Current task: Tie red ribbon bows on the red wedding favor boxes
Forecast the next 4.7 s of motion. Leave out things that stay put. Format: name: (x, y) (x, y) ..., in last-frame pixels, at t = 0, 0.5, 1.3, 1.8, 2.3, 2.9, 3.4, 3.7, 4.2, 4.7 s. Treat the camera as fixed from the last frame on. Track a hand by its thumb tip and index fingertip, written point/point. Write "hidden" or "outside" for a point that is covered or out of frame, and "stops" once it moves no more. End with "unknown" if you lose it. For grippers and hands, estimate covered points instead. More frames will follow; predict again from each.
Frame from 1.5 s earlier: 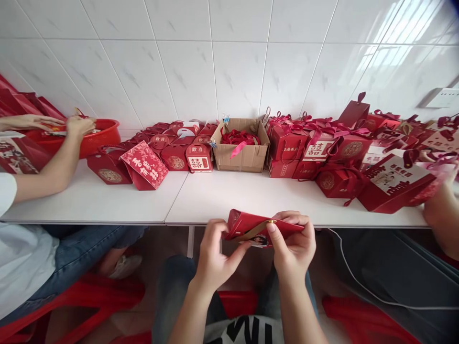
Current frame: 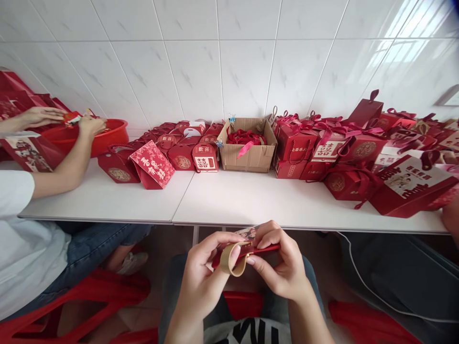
red favor box with gold loop handle: (245, 250) (241, 247) (240, 248) (242, 245) (245, 247) (243, 248) (246, 246) (248, 249) (257, 254) (255, 252)
left hand: (239, 250)/(244, 245) (234, 250)/(241, 252) (241, 252)/(242, 249) (242, 252)/(243, 250) (247, 252)/(246, 253) (243, 256)/(240, 256) (252, 252)/(231, 241) (253, 255)/(235, 233) (246, 258)/(241, 228) (246, 251)/(243, 232)
right hand: (249, 260)/(260, 254) (247, 256)/(257, 250) (248, 252)/(258, 252) (247, 251)/(258, 251) (252, 253)/(265, 257) (252, 253)/(265, 255) (253, 250)/(270, 255) (256, 247)/(274, 249) (267, 237)/(284, 230) (267, 235)/(280, 226)

